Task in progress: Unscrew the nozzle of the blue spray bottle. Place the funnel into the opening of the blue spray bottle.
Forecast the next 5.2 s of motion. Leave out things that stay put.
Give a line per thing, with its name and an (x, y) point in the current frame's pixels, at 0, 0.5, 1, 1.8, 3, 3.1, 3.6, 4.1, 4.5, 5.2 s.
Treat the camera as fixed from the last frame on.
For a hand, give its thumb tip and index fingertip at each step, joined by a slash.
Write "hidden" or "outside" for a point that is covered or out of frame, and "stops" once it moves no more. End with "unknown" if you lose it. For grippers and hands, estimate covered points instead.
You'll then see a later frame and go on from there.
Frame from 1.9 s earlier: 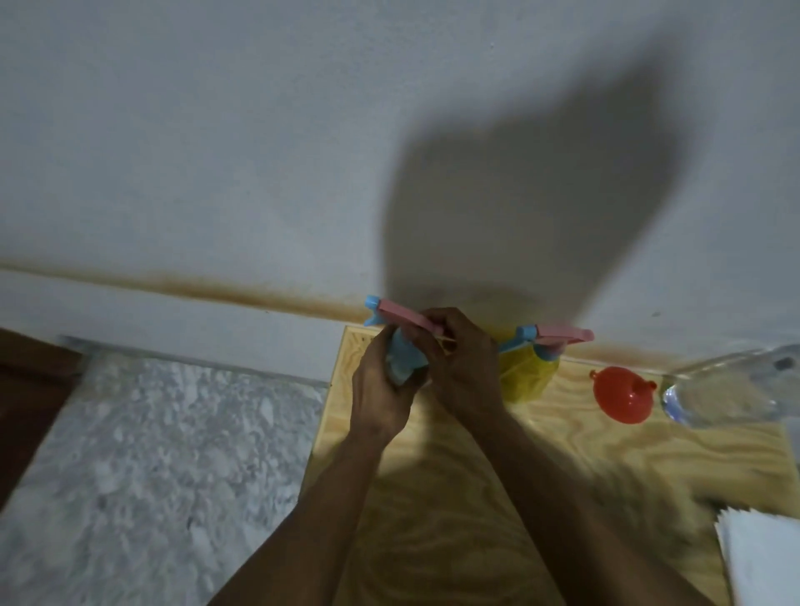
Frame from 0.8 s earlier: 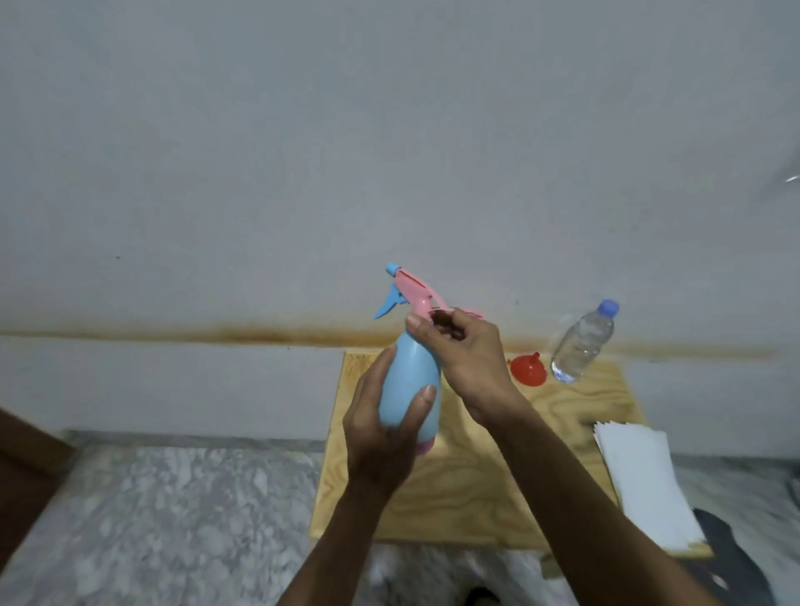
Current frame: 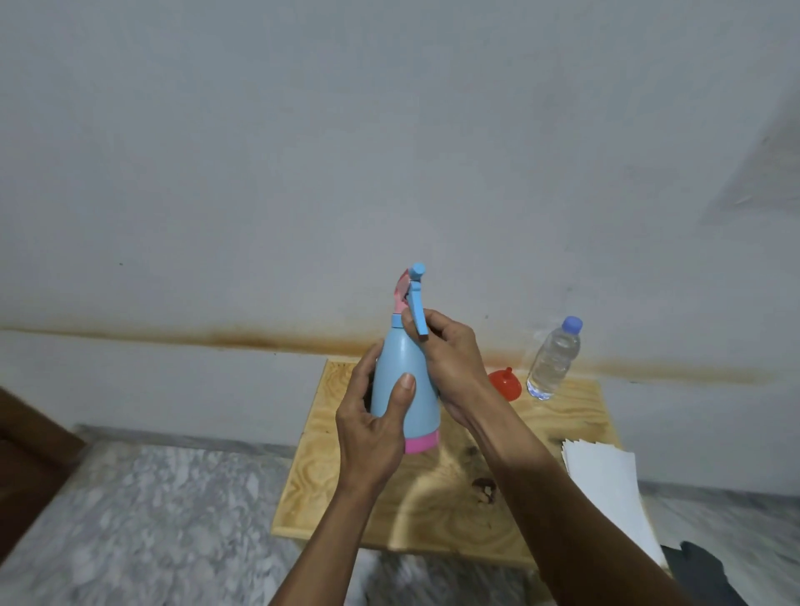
blue spray bottle body: (406, 390) (389, 384) (387, 382) (348, 410) (357, 446) (359, 448) (376, 453) (381, 456) stops
pink and blue spray nozzle: (410, 290) (401, 278) (392, 279) (427, 240) (416, 446) stops
red funnel: (505, 384) (505, 384) (505, 384) (505, 384) (505, 384) (505, 384) (505, 384) (494, 383) (486, 384) (403, 392)
left hand: (408, 373)/(381, 341) (388, 368)/(361, 336) (388, 368)/(360, 334) (352, 402)/(325, 368) (369, 450)/(343, 421) (370, 451)/(346, 424) (390, 458)/(365, 433) (394, 467)/(368, 439) stops
right hand: (400, 313)/(396, 317) (376, 312)/(378, 311) (376, 303)/(384, 304) (409, 256)/(413, 252) (405, 458)/(416, 455) (404, 458)/(416, 455) (456, 403)/(465, 403) (482, 383)/(504, 372) (472, 390)/(500, 366) (396, 396)/(422, 382)

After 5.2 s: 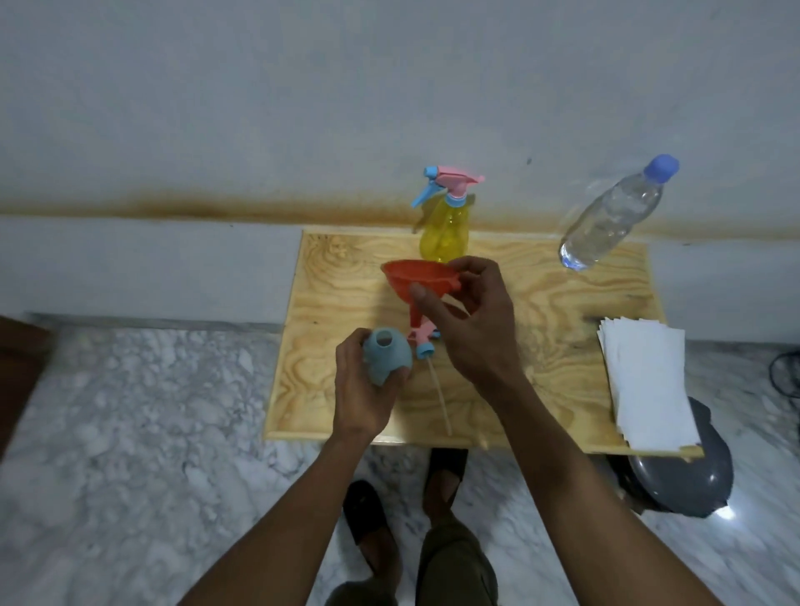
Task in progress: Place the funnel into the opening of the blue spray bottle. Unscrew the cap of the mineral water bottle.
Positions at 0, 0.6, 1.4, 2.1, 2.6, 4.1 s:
red funnel: (420, 281) (381, 324) stops
clear mineral water bottle: (614, 217) (614, 217) (614, 217) (614, 217) (618, 215) (544, 363)
blue bottle cap: (661, 169) (661, 169) (661, 169) (661, 169) (657, 169) (580, 335)
left hand: (409, 367)/(370, 335) (400, 372)/(367, 335) (409, 380)/(362, 340) (620, 255)/(588, 225) (629, 221)/(613, 208) (571, 378)/(532, 329)
right hand: (414, 291)/(449, 265) (376, 357)/(408, 316) (468, 347)/(490, 309) (662, 170)/(685, 148) (651, 175)/(659, 160) (576, 350)/(574, 321)

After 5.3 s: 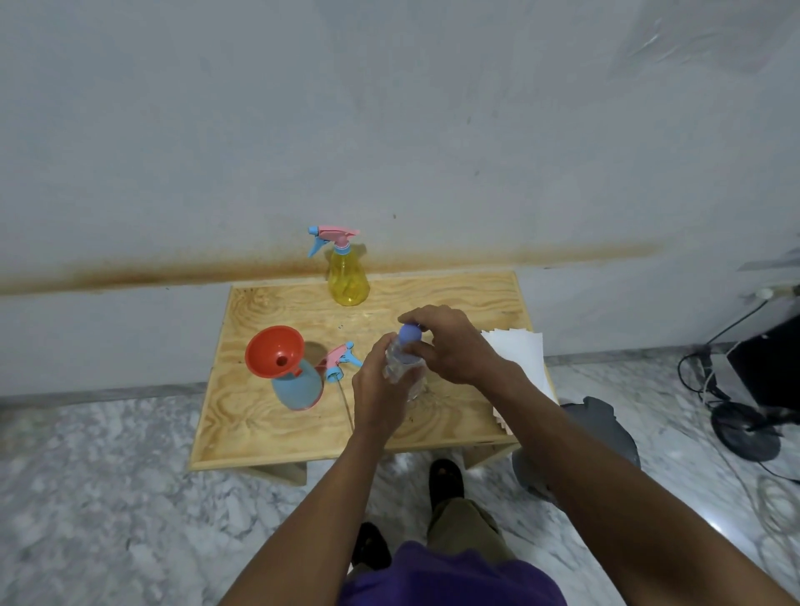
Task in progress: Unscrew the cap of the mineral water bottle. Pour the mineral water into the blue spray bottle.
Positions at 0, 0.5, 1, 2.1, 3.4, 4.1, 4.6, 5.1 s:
clear mineral water bottle: (402, 362) (403, 362) (404, 362) (404, 361) (403, 362) (342, 329) (333, 340) (338, 345)
blue bottle cap: (410, 334) (411, 335) (412, 334) (458, 379) (454, 378) hidden hidden hidden
left hand: (421, 369)/(407, 341) (422, 369)/(404, 341) (424, 369)/(404, 341) (421, 363)/(396, 336) (306, 346)/(242, 337) (306, 348)/(246, 329) (285, 359)/(247, 331) (284, 366)/(248, 325)
right hand: (406, 343)/(407, 317) (400, 349)/(413, 324) (404, 346)/(411, 324) (458, 387)/(461, 388) (380, 376)/(406, 341) (333, 353)/(337, 312) (327, 364)/(329, 320) (338, 372)/(336, 321)

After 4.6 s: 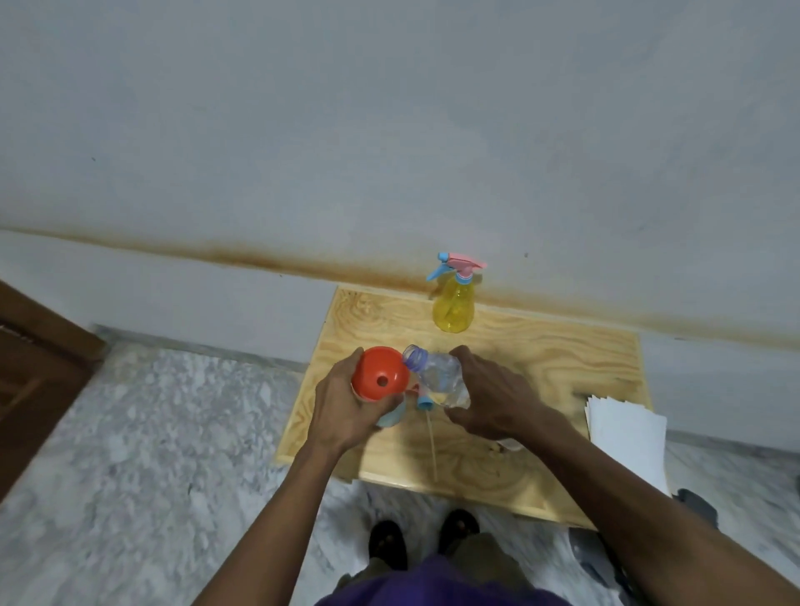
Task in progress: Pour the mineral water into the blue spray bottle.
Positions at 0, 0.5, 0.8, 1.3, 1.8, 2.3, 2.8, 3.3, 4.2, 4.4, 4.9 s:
clear mineral water bottle: (446, 379) (446, 385) (444, 382) (443, 384) (441, 387) (441, 390) (437, 390) (437, 391) (514, 403) (545, 402) (553, 403)
right hand: (441, 407)/(450, 360) (449, 417)/(454, 361) (449, 416)/(453, 361) (451, 416)/(452, 358) (454, 418)/(452, 363) (450, 421)/(452, 365) (447, 423)/(450, 369) (449, 421)/(451, 366) (491, 404)/(532, 383) (524, 406)/(563, 390) (534, 412)/(565, 393)

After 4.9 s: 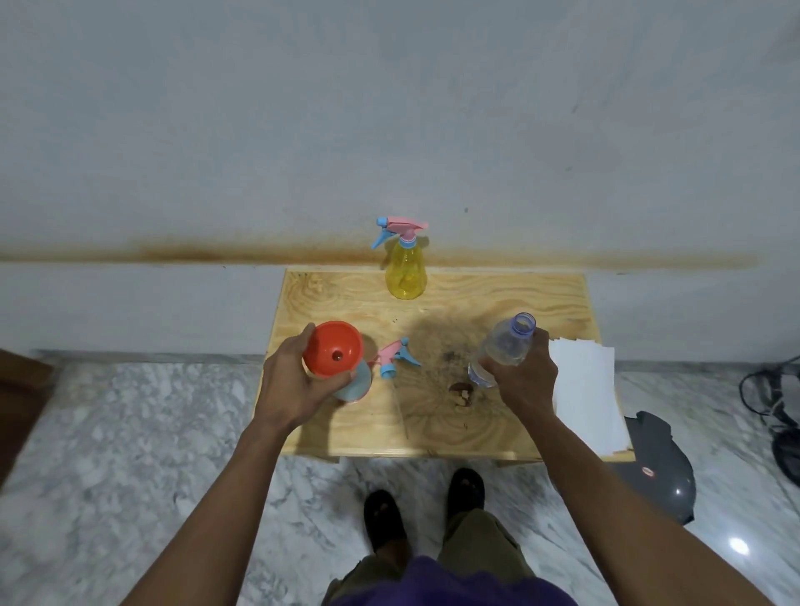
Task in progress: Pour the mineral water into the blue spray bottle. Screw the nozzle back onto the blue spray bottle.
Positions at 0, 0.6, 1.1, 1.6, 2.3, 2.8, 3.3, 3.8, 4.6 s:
blue spray bottle body: (352, 382) (352, 382) (352, 382) (352, 382) (348, 373) (329, 370) (370, 429) (309, 458) (303, 433)
pink and blue spray nozzle: (391, 355) (391, 355) (391, 355) (391, 355) (395, 356) (416, 295) (497, 89) (353, 186) (307, 269)
red funnel: (334, 349) (458, 401) (461, 394) (451, 395) stops
left hand: (358, 376)/(311, 323) (454, 428)/(455, 370) (455, 412)/(458, 360) (388, 421)/(373, 410) (358, 376)/(329, 351) (330, 355)/(299, 325) (396, 428)/(342, 383) (319, 466)/(262, 411) (317, 409)/(261, 383)
right hand: (486, 360)/(514, 338) (486, 362)/(510, 339) (494, 365)/(516, 333) (482, 396)/(489, 383) (377, 359)/(389, 364) (406, 291)/(404, 298) (495, 185)/(496, 183) (318, 305)/(327, 269) (285, 350)/(288, 316)

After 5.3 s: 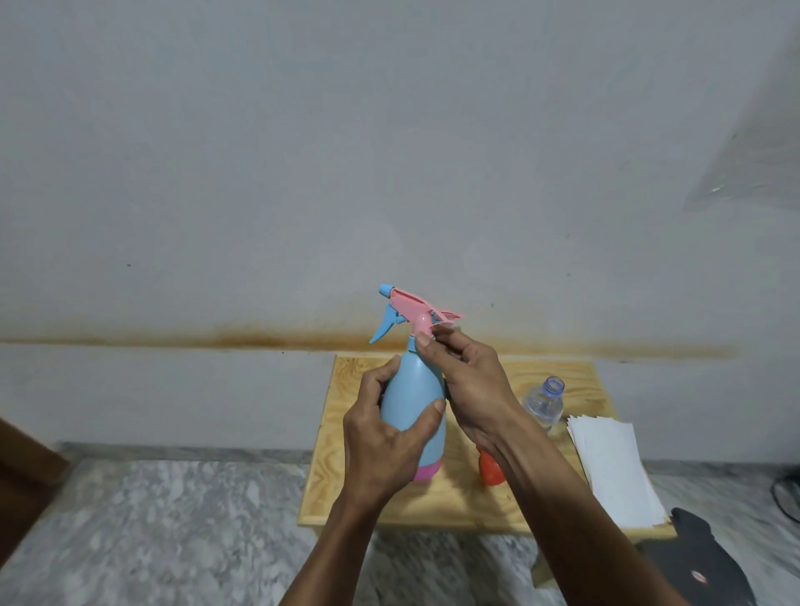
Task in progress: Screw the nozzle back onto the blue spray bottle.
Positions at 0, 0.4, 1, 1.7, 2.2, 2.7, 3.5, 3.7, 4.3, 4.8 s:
blue spray bottle body: (414, 411) (410, 393) (412, 395) (413, 402) (411, 413) (433, 442) (430, 531) (418, 527) (412, 525) (436, 528)
pink and blue spray nozzle: (411, 311) (420, 297) (429, 294) (399, 297) (418, 305) (451, 336) (429, 436) (424, 436) (413, 436) (441, 441)
left hand: (441, 403)/(399, 363) (431, 383)/(395, 345) (423, 375)/(395, 342) (420, 380)/(393, 347) (422, 390)/(396, 353) (451, 429)/(421, 389) (411, 498)/(417, 521) (395, 492)/(403, 517) (388, 496)/(397, 506) (411, 494)/(420, 514)
right hand: (417, 338)/(412, 337) (422, 322)/(408, 327) (420, 325)/(406, 324) (411, 331)/(407, 327) (407, 336)/(405, 336) (433, 326)/(425, 334) (421, 423)/(412, 458) (414, 417)/(402, 456) (402, 415)/(393, 454) (428, 420)/(419, 459)

